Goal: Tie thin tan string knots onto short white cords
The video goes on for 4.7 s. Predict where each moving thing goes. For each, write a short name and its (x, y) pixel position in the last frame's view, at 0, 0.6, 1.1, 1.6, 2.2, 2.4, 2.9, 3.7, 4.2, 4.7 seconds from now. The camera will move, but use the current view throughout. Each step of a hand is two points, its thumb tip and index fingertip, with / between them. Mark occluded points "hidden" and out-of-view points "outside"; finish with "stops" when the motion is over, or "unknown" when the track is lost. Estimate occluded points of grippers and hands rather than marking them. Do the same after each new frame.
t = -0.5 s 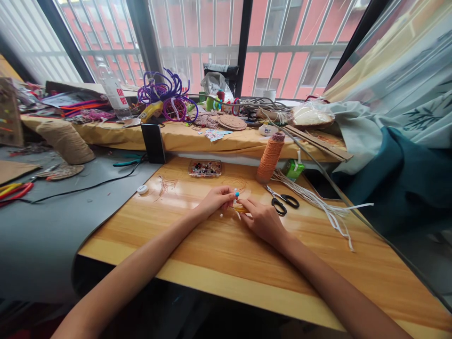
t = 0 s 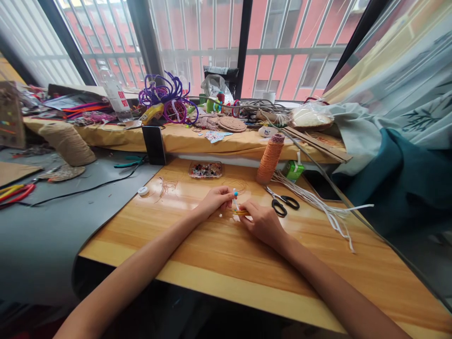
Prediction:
small yellow thread snips: (241, 213) (240, 213) (243, 214) (244, 213) (248, 204) (248, 203) (247, 211) (242, 207) (243, 210) (245, 210)
right hand: (242, 214)/(241, 212) (243, 214)/(239, 211) (242, 212)/(243, 211) (245, 214)/(237, 206) (244, 205)/(241, 203) (244, 204)/(241, 202) (241, 212)/(236, 207) (243, 209)/(240, 206) (242, 210)/(244, 212) (244, 210)/(241, 206)

